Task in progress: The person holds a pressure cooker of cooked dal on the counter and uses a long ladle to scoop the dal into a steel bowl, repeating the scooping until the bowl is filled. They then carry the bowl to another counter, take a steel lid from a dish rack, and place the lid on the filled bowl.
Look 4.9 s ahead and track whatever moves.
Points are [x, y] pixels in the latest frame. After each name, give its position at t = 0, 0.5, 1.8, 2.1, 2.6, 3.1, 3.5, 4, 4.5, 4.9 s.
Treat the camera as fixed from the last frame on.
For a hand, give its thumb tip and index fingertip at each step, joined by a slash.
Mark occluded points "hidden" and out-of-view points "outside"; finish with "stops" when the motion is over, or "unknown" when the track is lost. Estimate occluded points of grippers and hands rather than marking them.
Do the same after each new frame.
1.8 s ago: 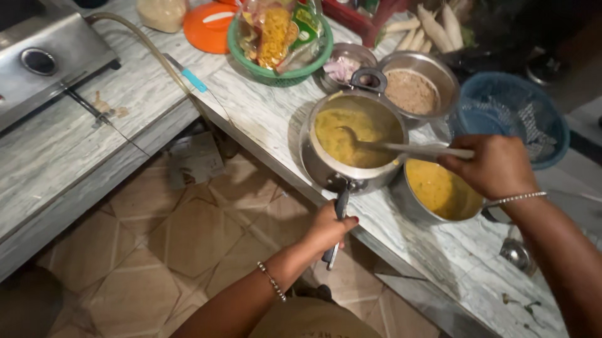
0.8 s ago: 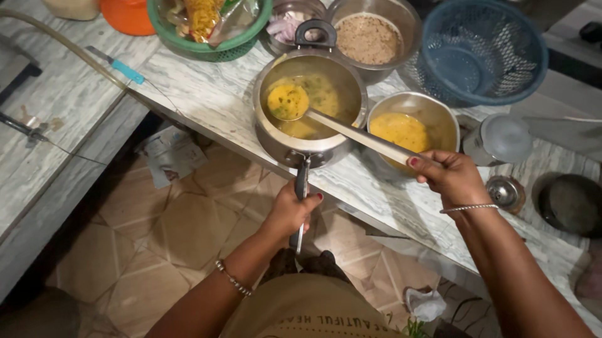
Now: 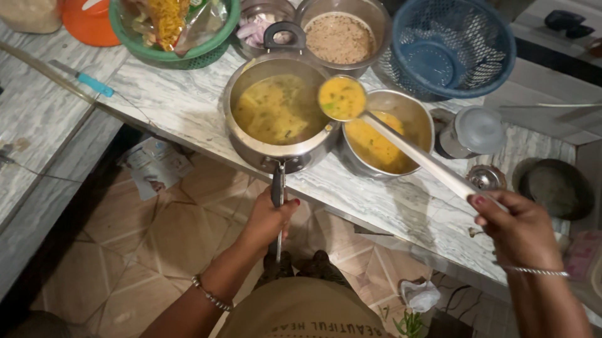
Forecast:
long steel ladle: [400, 143] [444, 180] [334, 103] [329, 94] [369, 120] [310, 139] [309, 137] [346, 133] [436, 156] [455, 166]
steel pressure cooker with black handles: [280, 111] [283, 113] [275, 108] [281, 110] [288, 111] [277, 108] [273, 111] [266, 115] [269, 112] [271, 113]
left hand: [297, 201]/[288, 202] [296, 202]/[287, 202] [299, 207]/[291, 194] [299, 209]/[290, 200] [299, 210]/[292, 200] [303, 207]/[295, 200] [305, 204]/[297, 195] [306, 194]/[301, 188] stops
right hand: [478, 200]/[476, 199] [498, 235]/[508, 238] [372, 126]/[386, 124] [370, 110]/[376, 97] [411, 112]/[420, 102] [361, 148]/[364, 152] [373, 162]/[375, 163] [422, 175]/[422, 176] [508, 217]/[509, 218] [513, 225]/[522, 229]

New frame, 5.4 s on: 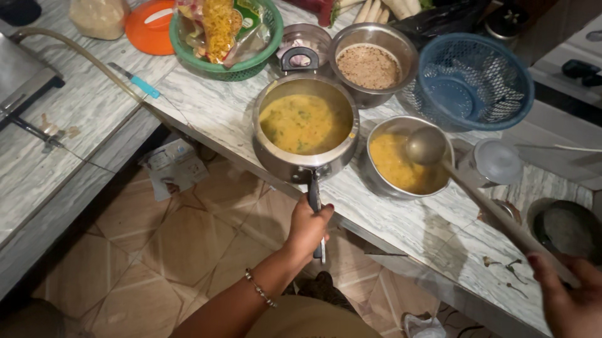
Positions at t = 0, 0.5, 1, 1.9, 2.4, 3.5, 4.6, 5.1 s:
long steel ladle: [480, 199] [412, 138] [357, 108] [339, 149] [345, 153] [462, 192] [493, 219] [436, 153]
left hand: [332, 206]/[326, 202] [332, 206]/[325, 200] [331, 214]/[320, 205] [332, 223]/[324, 215] [335, 220]/[327, 211] [333, 209]/[327, 208] [331, 212]/[326, 211] [339, 211]/[331, 206]
right hand: [535, 259]/[545, 268] [485, 177]/[498, 177] [405, 125]/[419, 123] [402, 160]/[402, 160] [413, 180]/[413, 182] [537, 255]/[538, 258] [541, 290]/[559, 292] [511, 209]/[526, 209]

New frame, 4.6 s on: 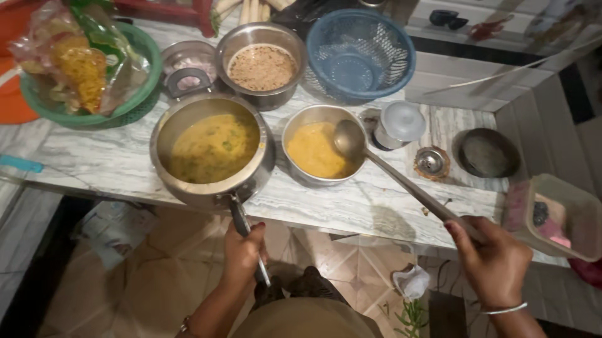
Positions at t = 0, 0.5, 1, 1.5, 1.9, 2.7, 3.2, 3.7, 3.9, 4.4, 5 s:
long steel ladle: [400, 178] [329, 140] [260, 130] [261, 163] [253, 163] [272, 150] [352, 146] [398, 153] [405, 139] [391, 152] [278, 127]
left hand: [263, 227]/[258, 226] [269, 222]/[261, 220] [270, 230]/[259, 225] [266, 234]/[255, 228] [264, 234]/[254, 225] [266, 214]/[260, 208] [262, 213]/[256, 213] [260, 212]/[253, 214] [260, 213]/[253, 214] [261, 215]/[254, 213] [265, 218]/[255, 210]
right hand: [451, 225]/[463, 222] [399, 171]/[411, 165] [296, 136]/[308, 131] [303, 152]/[309, 138] [306, 163]/[307, 163] [340, 167]/[341, 167] [423, 183]/[422, 184] [448, 189]/[454, 189] [461, 196]/[470, 202] [449, 200]/[455, 201] [338, 144]/[356, 137]

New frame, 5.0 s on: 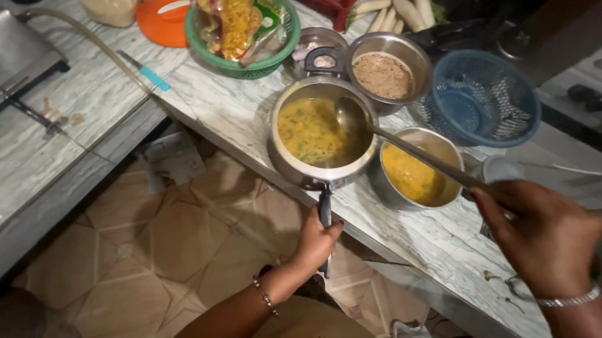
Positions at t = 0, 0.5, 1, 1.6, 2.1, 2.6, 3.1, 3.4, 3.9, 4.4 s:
long steel ladle: [414, 151] [402, 140] [364, 161] [353, 163] [385, 168] [470, 210] [499, 219] [486, 228] [440, 155] [401, 118]
steel pressure cooker with black handles: [323, 132] [332, 131] [331, 133] [330, 135] [329, 133] [330, 134] [330, 135] [331, 135] [328, 133] [336, 134]
right hand: [474, 193]/[494, 194] [448, 152]/[463, 144] [417, 172]/[421, 168] [414, 197]/[415, 198] [457, 220]/[455, 220] [538, 282]/[542, 285] [545, 302]/[553, 309] [536, 300]/[545, 306] [516, 211]/[530, 207] [443, 127]/[463, 114]

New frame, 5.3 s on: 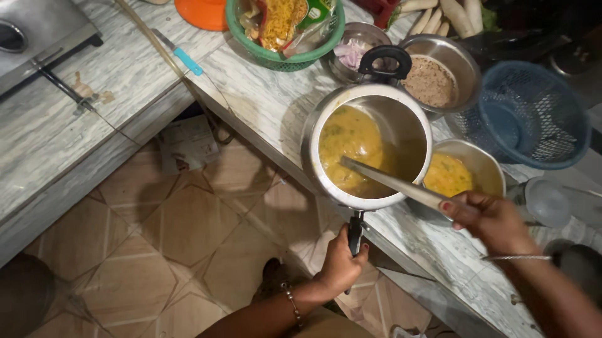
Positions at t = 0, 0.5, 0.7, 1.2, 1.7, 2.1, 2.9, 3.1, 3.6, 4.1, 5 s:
long steel ladle: [390, 182] [386, 178] [396, 179] [409, 178] [415, 183] [442, 193] [521, 266] [542, 261] [519, 244] [454, 165] [444, 169]
steel pressure cooker with black handles: [368, 147] [370, 147] [370, 142] [368, 140] [370, 141] [369, 141] [377, 136] [376, 136] [367, 136] [361, 136] [370, 138]
left hand: [366, 245]/[358, 233] [371, 246]/[365, 232] [375, 239]/[370, 225] [381, 229]/[373, 221] [381, 229]/[376, 219] [377, 227]/[371, 219] [373, 223]/[369, 217] [372, 222]/[368, 216] [372, 222]/[369, 218] [370, 227]/[364, 214] [359, 236]/[351, 225]
right hand: [445, 209]/[448, 215] [440, 226]/[438, 231] [450, 232]/[447, 236] [464, 240]/[460, 240] [470, 244]/[465, 244] [499, 266]/[494, 267] [552, 334]/outside outside [566, 318]/[571, 326] [514, 209]/[525, 208] [483, 176]/[491, 173]

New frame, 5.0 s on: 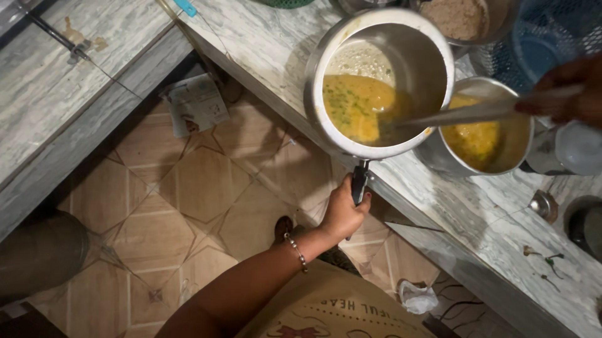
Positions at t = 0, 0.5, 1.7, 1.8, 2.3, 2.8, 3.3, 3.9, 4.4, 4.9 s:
long steel ladle: [466, 115] [395, 123] [461, 134] [474, 143] [523, 189] [572, 184] [542, 185] [486, 73] [479, 68] [415, 118]
steel pressure cooker with black handles: [380, 84] [372, 84] [371, 77] [369, 76] [369, 76] [369, 76] [368, 77] [373, 71] [386, 75] [381, 78]
left hand: [369, 193]/[360, 181] [368, 191]/[361, 179] [380, 172]/[373, 166] [379, 172]/[372, 167] [374, 173]/[370, 169] [376, 173]/[371, 168] [379, 174]/[373, 167] [382, 180]/[373, 169] [382, 185]/[372, 175] [377, 185]/[367, 178]
right hand: [511, 119]/[523, 115] [448, 151]/[448, 152] [531, 211]/[530, 215] [543, 223]/[541, 226] [574, 262]/[571, 267] outside outside [558, 99]/[583, 99] [568, 54]/[595, 46] [483, 134]/[484, 139]

